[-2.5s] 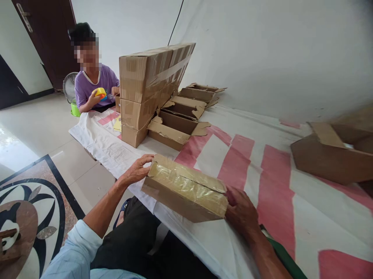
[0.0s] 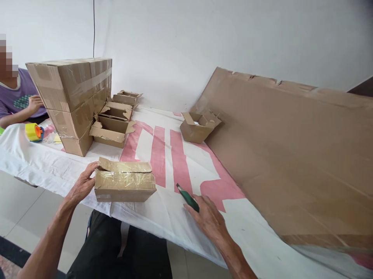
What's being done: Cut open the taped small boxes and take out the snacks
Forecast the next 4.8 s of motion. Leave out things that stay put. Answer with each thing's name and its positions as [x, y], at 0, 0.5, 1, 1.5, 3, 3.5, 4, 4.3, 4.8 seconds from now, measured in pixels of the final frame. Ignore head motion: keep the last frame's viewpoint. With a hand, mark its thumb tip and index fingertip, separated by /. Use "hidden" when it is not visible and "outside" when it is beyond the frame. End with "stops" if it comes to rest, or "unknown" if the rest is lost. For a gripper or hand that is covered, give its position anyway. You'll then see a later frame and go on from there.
small taped cardboard box: [124, 181] [123, 180] [124, 181] [124, 181] [123, 170] hidden hidden hidden hidden
green utility knife: [189, 198] [195, 193] [164, 180] [151, 177] [148, 181] stops
left hand: [104, 174]/[107, 169] [105, 174]/[108, 167] [102, 176]/[107, 170] [103, 176]/[108, 170] [111, 136]/[107, 141] [111, 137]/[107, 136] [109, 141]/[105, 139] [110, 139]/[106, 139] [107, 143]/[105, 141]
right hand: [186, 202]/[187, 197] [196, 198]/[194, 197] [165, 183]/[160, 184] [152, 180]/[148, 181] [155, 156]/[154, 151] unknown

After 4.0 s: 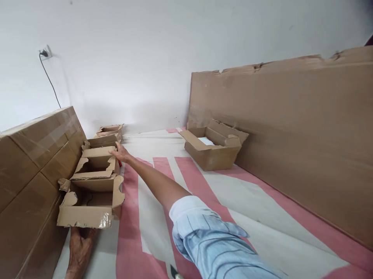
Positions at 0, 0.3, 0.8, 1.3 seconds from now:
right hand: [112, 148]/[113, 141] [110, 145]/[111, 135] [112, 144]/[114, 135] [110, 145]/[115, 133]

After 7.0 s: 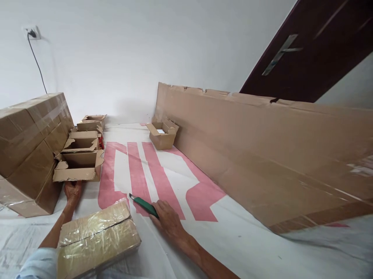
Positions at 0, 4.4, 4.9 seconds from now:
green utility knife: [146, 205] [103, 132] [102, 132]
right hand: [151, 212]/[151, 213] [100, 131]/[100, 132] [101, 133]/[99, 132]

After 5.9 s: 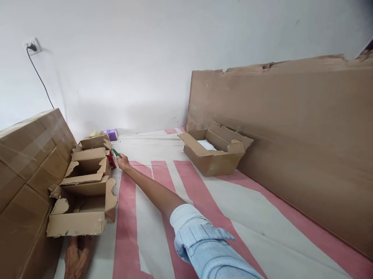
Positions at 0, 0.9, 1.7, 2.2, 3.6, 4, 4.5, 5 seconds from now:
green utility knife: [117, 154] hidden [162, 243] [175, 260] [173, 255] [174, 255] stops
open cardboard box with rounded flaps: [83, 206] [83, 206] [83, 206] [83, 206] [84, 196] [86, 191] [92, 182] [85, 196]
open small cardboard box: [87, 168] [87, 168] [87, 168] [87, 168] [87, 163] [88, 161] [92, 157] [88, 167]
left hand: [88, 234]/[84, 230] [91, 227]/[87, 217] [94, 233]/[91, 216] [92, 233]/[89, 214] [92, 224]/[89, 207] [91, 219]/[90, 202] [94, 210]/[93, 193] [93, 235]/[93, 218]

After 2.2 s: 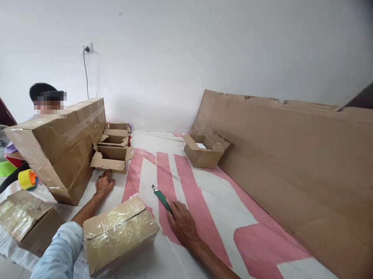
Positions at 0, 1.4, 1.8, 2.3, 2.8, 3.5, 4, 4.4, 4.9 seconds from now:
small taped cardboard box: [120, 234] [120, 234] [120, 234] [120, 234] [120, 234] [118, 216] [140, 221] [143, 228] [142, 230]
green utility knife: [163, 200] [162, 198] [163, 198] [164, 198] [164, 199] [200, 231] [213, 244] stops
open cardboard box with rounded flaps: [112, 158] [113, 155] [112, 153] [115, 150] stops
left hand: [111, 180]/[110, 170] [111, 176]/[110, 167] [111, 173]/[110, 164] [113, 169]/[113, 159] [119, 173]/[115, 169] [103, 243]/[98, 209] [117, 239]/[118, 213] [112, 241]/[113, 222] [117, 252]/[118, 237]
right hand: [170, 210]/[164, 200] [169, 208]/[164, 197] [171, 208]/[164, 198] [170, 208]/[165, 199] [169, 207]/[166, 200] [208, 245]/[203, 232] [190, 265]/[177, 240] outside/[185, 255] [191, 275]/[180, 248]

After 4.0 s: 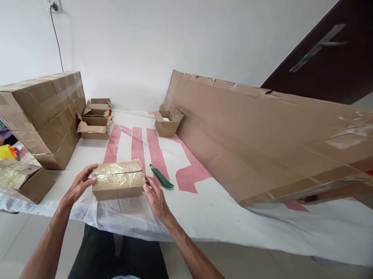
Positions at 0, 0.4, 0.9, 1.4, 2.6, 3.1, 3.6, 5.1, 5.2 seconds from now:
small taped cardboard box: [119, 180] [121, 183] [120, 184] [119, 185] [113, 178] [110, 178] [117, 181] [118, 185] [118, 185]
green utility knife: [161, 177] [161, 177] [161, 177] [161, 177] [161, 177] [157, 167] [161, 169] [115, 169] [114, 169]
left hand: [98, 177]/[99, 167] [95, 178]/[96, 171] [99, 181]/[99, 178] [103, 181]/[103, 171] [98, 171]/[95, 166] [97, 173]/[94, 167] [100, 183]/[100, 171] [99, 186]/[101, 174] [99, 186]/[101, 174]
right hand: [144, 183]/[139, 176] [147, 190]/[143, 182] [144, 187]/[141, 180] [142, 191]/[140, 181] unknown

